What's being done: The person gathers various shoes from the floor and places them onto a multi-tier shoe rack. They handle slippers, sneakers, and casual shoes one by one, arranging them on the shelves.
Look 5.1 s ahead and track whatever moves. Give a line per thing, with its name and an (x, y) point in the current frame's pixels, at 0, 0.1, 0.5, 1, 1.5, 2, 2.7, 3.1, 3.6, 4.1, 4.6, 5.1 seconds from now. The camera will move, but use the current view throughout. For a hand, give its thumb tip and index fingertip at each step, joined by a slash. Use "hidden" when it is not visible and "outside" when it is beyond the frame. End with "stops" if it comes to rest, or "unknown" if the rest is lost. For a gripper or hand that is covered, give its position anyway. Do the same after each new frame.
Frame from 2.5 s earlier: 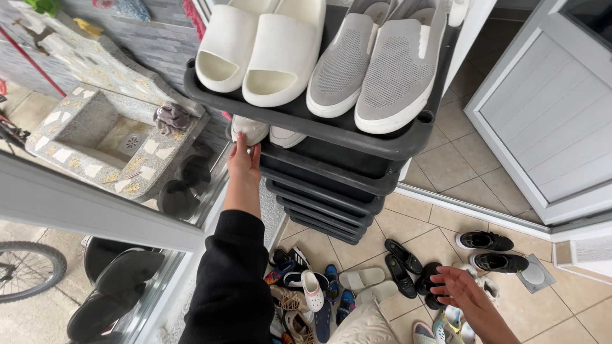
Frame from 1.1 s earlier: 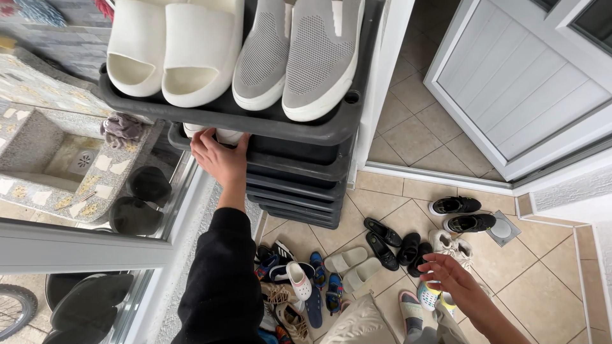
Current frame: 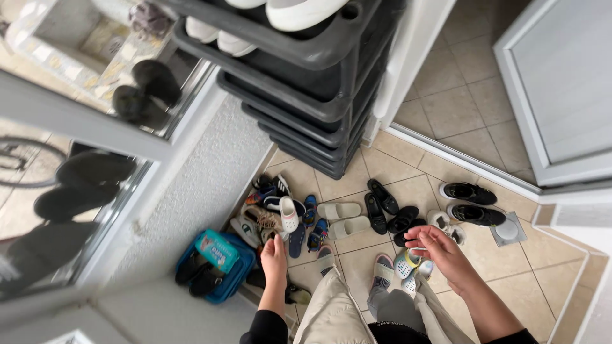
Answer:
black leather loafer: (376, 214) (376, 214) (376, 214) (376, 214) (376, 214) (376, 214) (376, 214) (376, 214) (376, 214) (376, 214) (383, 226) (372, 241)
left hand: (277, 236)/(281, 251) (276, 246)/(279, 262) (250, 298)/(261, 316) (244, 329)/(256, 342) (217, 315)/(228, 327) (237, 276)/(251, 289) (310, 239)/(317, 255) (351, 230)/(352, 243) (370, 231)/(369, 240) (375, 228)/(374, 218) (381, 225)/(379, 229) (367, 242)/(367, 244)
right hand: (422, 234)/(410, 235) (422, 231)/(411, 244) (409, 234)/(407, 251) (369, 239)/(363, 247) (336, 251)/(331, 258) (383, 263)/(377, 265) (389, 278)/(385, 279) (388, 276)/(384, 276) (376, 266)/(371, 267) (385, 257)/(380, 258) (384, 255)/(377, 256) (397, 265)/(388, 264)

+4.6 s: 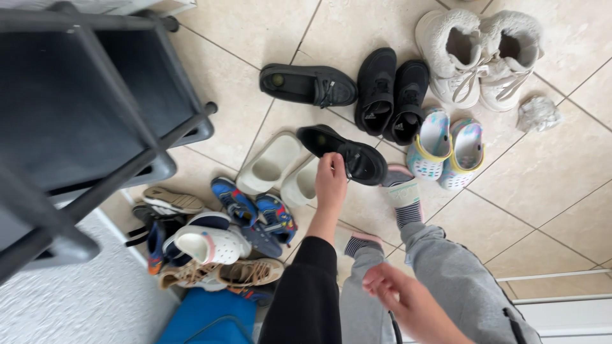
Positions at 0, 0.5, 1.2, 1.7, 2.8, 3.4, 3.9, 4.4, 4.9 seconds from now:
black leather loafer: (342, 155) (331, 283) outside outside hidden hidden hidden hidden hidden
left hand: (337, 156)/(340, 158) (325, 290)/(329, 279) outside outside unknown
right hand: (376, 281)/(365, 286) (417, 326)/(395, 305) outside outside unknown

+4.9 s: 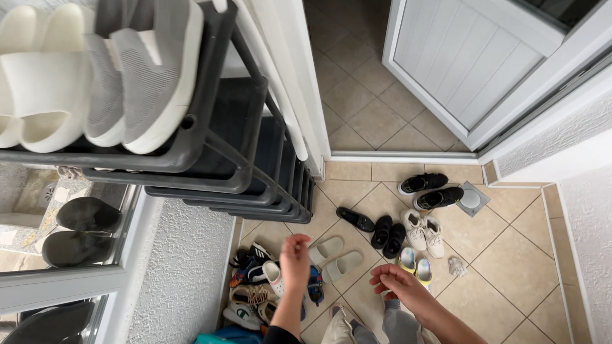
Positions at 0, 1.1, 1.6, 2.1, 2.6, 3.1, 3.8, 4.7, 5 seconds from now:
black leather loafer: (355, 220) (355, 220) (355, 220) (355, 220) (357, 227) (369, 241) (394, 246) (322, 226) (260, 249)
left hand: (303, 246)/(308, 240) (361, 250)/(364, 249) (365, 252)/(369, 254) (360, 243)/(361, 242) (361, 237)/(357, 233) (365, 251)/(364, 249) (392, 256)/(393, 248) (338, 275)/(331, 263) (270, 299)/(268, 283)
right hand: (383, 275)/(372, 276) (429, 265)/(422, 265) (398, 288)/(391, 289) (383, 290)/(377, 289) (384, 292)/(379, 294) (394, 302)/(390, 300) (410, 273)/(412, 265) (351, 259)/(345, 240) (343, 261)/(337, 263)

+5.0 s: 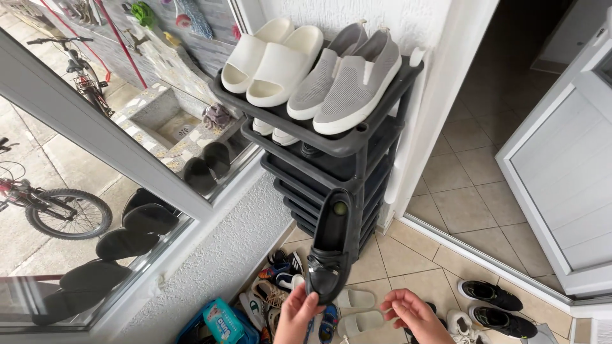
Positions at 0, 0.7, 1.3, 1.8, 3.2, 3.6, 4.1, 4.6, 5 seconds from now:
black leather loafer: (331, 247) (328, 179) (332, 169) (330, 168) (335, 154) stops
left hand: (317, 294)/(317, 281) (305, 193)/(311, 197) (334, 185)/(316, 167) (338, 174)/(318, 159) (308, 277)/(312, 280) (292, 312)/(296, 314) (280, 322)/(284, 321) (254, 330)/(259, 329) (273, 299)/(278, 301)
right hand: (395, 303)/(387, 302) (407, 307)/(396, 305) (412, 315)/(402, 310) (420, 323)/(410, 316) (435, 327)/(423, 324) (433, 324)/(423, 324) (425, 323)/(416, 324) (456, 304)/(448, 300) outside

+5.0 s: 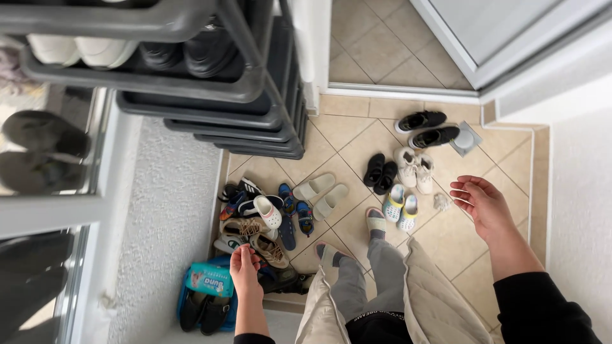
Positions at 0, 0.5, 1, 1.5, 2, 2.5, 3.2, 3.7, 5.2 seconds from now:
black sneaker with white sole: (421, 121) (421, 121) (421, 121) (421, 121) (421, 121) (421, 121) (421, 121) (407, 123) (322, 187)
black sneaker with white sole: (434, 138) (434, 138) (434, 138) (434, 138) (434, 138) (434, 138) (432, 139) (421, 141) (334, 167)
left hand: (243, 247)/(249, 246) (264, 219)/(269, 219) (291, 201)/(296, 202) (329, 192)/(334, 194) (341, 198)/(345, 202) (343, 171)/(347, 174) (308, 175)/(312, 178) (303, 183)/(305, 183) (293, 175)/(299, 176)
right hand: (466, 184)/(460, 181) (463, 188)/(457, 185) (443, 160)/(437, 158) (426, 179)/(420, 177) (409, 183)/(406, 181) (405, 163)/(406, 157) (406, 133)/(414, 123) (394, 135)/(405, 131) (338, 185)/(342, 177)

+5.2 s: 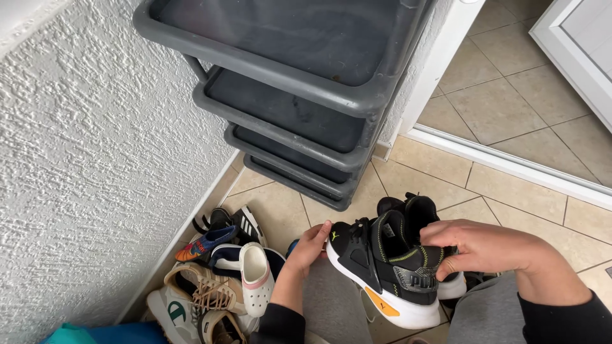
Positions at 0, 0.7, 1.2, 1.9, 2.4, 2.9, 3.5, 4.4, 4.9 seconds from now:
black sneaker with white sole: (384, 268) (380, 271) (279, 216) (236, 124) (248, 98) (256, 96) (263, 89) stops
black sneaker with white sole: (426, 234) (426, 234) (435, 226) (436, 237) (446, 252) (448, 257) (427, 256) (400, 232) (405, 237)
left hand: (330, 221)/(339, 229) (319, 226)/(323, 226) (220, 246)/(214, 239) (212, 160)/(200, 167) (238, 113)/(223, 122) (254, 102)/(235, 113) (260, 109)/(236, 108) (332, 215)/(339, 214) (331, 215)/(340, 221)
right hand: (435, 278)/(447, 262) (441, 249)/(423, 250) (443, 228)/(427, 230) (446, 241)/(432, 243) (462, 257)/(446, 257) (462, 263)/(445, 261) (439, 262)/(425, 261) (411, 201)/(406, 214) (443, 207)/(437, 225)

